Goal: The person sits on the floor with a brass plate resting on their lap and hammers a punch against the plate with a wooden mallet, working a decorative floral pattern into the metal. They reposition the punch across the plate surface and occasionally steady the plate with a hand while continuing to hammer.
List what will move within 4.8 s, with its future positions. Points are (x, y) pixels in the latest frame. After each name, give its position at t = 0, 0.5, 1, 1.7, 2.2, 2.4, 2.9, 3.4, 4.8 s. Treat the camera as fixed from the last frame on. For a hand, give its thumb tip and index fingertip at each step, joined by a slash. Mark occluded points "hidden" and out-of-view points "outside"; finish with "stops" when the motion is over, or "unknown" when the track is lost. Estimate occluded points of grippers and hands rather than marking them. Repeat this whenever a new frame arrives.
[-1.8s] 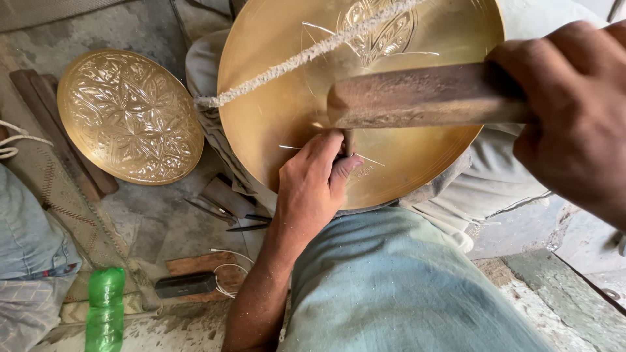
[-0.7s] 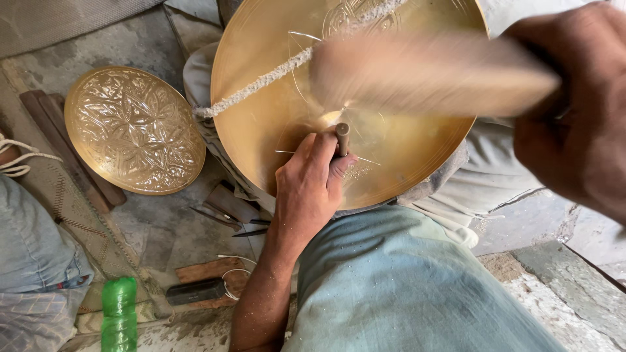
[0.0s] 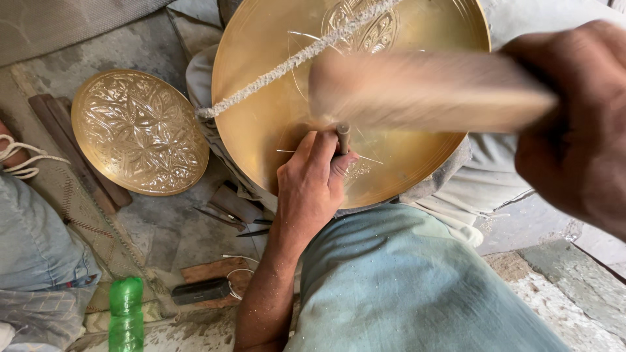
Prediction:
wooden mallet stick: (479, 93) (479, 93) (474, 127) (466, 104) (476, 84) (496, 77) (439, 102) (449, 93) (479, 112)
metal punch: (343, 141) (343, 143) (346, 153) (340, 146) (339, 145) (335, 146) (342, 154) (342, 151) (350, 149)
left hand: (357, 153)/(343, 137) (355, 154)/(342, 135) (354, 158)/(343, 140) (352, 156)/(340, 134) (357, 157)/(340, 148) (355, 157)/(337, 153) (357, 157)/(342, 152) (358, 155)/(340, 132) (360, 156)/(347, 135)
right hand: (533, 111)/(512, 50) (523, 128)/(522, 66) (537, 142)/(507, 99) (527, 127)/(502, 75) (523, 118)/(487, 68) (504, 107)/(457, 60) (491, 99)/(452, 63) (499, 87)/(461, 54) (532, 126)/(503, 99)

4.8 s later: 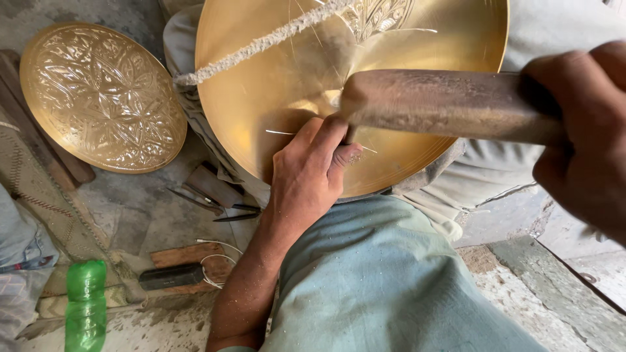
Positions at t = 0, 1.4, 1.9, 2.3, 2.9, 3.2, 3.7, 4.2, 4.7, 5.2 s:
wooden mallet stick: (494, 106) (604, 192) (585, 162) outside (525, 18) (547, 6) (512, 16) (509, 25) (517, 25) (513, 21)
metal punch: (349, 136) (293, 190) (325, 133) (375, 74) (375, 80) (377, 78) (373, 85) stops
left hand: (359, 145)/(347, 120) (315, 188)/(300, 185) (354, 144)/(333, 124) (395, 93)/(375, 53) (389, 92)/(372, 60) (388, 95)/(373, 66) (388, 99)/(370, 61) (385, 100)/(369, 57) (385, 99)/(369, 62) (385, 102)/(367, 72)
right hand: (550, 125)/(524, 93) (536, 192)/(559, 190) (538, 157)/(564, 152) (569, 139)/(608, 111) (622, 22)/outside outside (619, 27)/outside (610, 38)/outside (614, 44)/outside (615, 53)/outside

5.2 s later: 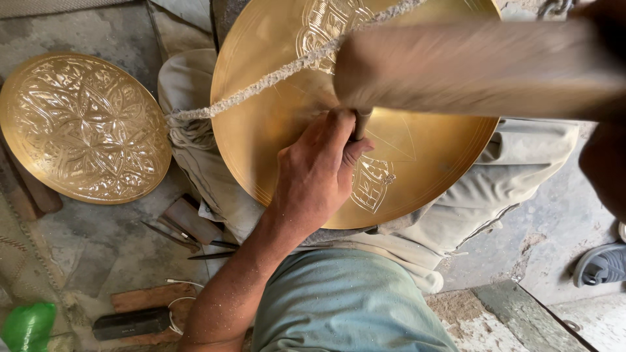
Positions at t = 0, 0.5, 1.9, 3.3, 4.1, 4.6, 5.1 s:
wooden mallet stick: (499, 70) (531, 54) (472, 90) (474, 117) (447, 78) (446, 86) (464, 76)
metal punch: (360, 125) (363, 123) (349, 145) (343, 155) (336, 148) stops
left hand: (374, 142)/(357, 112) (374, 142)/(363, 101) (368, 154)/(346, 150) (362, 156)/(342, 154) (358, 160)/(335, 141) (360, 163)/(339, 145) (362, 164)/(340, 147)
right hand: (599, 104)/(528, 47) (595, 110)/(526, 50) (603, 132)/(527, 64) (595, 139)/(516, 59) (603, 140)/(517, 70) (594, 139)/(514, 75) (586, 136)/(512, 75)

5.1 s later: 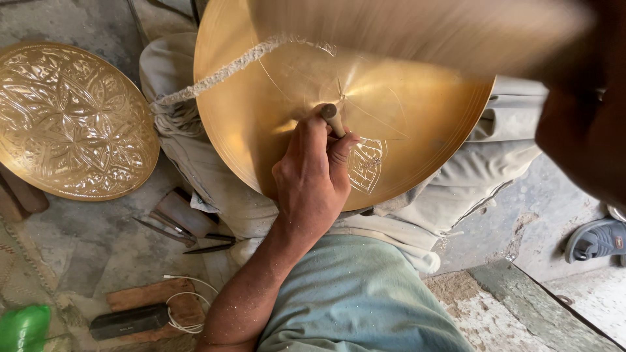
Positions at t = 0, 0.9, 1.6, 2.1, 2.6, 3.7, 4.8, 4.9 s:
wooden mallet stick: (460, 31) (464, 73) (465, 57) (459, 78) (450, 46) (482, 34) (449, 50) (478, 31)
metal punch: (335, 122) (339, 136) (337, 123) (337, 137) (334, 125) stops
right hand: (584, 86)/(509, 25) (570, 86)/(508, 32) (563, 83)/(509, 35) (554, 84)/(502, 37) (549, 81)/(489, 46) (537, 90)/(494, 49) (529, 84)/(479, 45) (530, 83)/(479, 43)

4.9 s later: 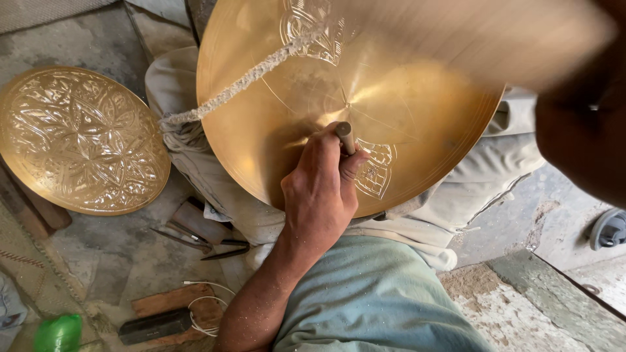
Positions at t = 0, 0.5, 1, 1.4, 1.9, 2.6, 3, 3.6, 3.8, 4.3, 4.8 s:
wooden mallet stick: (499, 34) (488, 32) (497, 36) (519, 37) (543, 37) (496, 98) (487, 108) (580, 139) (587, 134) (610, 145) outside
metal punch: (346, 140) (346, 139) (348, 139) (349, 141) (351, 142) (354, 145) (356, 148) (230, 268) (338, 221) (340, 199) (368, 144)
left hand: (366, 150)/(344, 132) (366, 150)/(345, 128) (366, 150)/(347, 132) (366, 150)/(347, 130) (368, 153)/(350, 130) (369, 152)/(355, 131) (369, 154)/(358, 125) (256, 261)/(243, 245) (372, 240)/(338, 212) (358, 212)/(339, 195) (399, 160)/(374, 148)
right hand: (558, 86)/(500, 48) (559, 82)/(505, 45) (536, 82)/(503, 38) (571, 81)/(526, 32) (535, 89)/(504, 42) (576, 99)/(538, 66) (563, 106)/(538, 69) (528, 165)/(532, 155) (532, 165)/(537, 156) (553, 173)/(557, 161) (624, 164)/outside

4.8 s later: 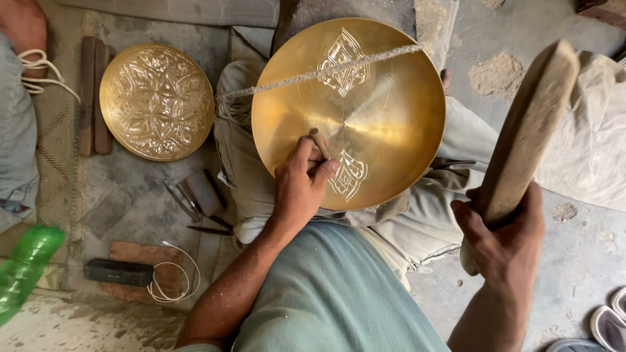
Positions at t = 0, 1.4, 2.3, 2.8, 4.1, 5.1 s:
wooden mallet stick: (518, 161) (386, 93) (382, 104) (378, 93) (361, 123) (391, 143)
left hand: (335, 161)/(323, 149) (333, 148)/(323, 128) (334, 150)/(325, 135) (334, 149)/(324, 131) (333, 152)/(324, 142) (330, 155)/(321, 150)
right hand: (459, 203)/(493, 183) (414, 115)/(410, 89) (414, 127)/(407, 101) (396, 124)/(394, 90) (398, 133)/(394, 108) (418, 144)/(404, 116)

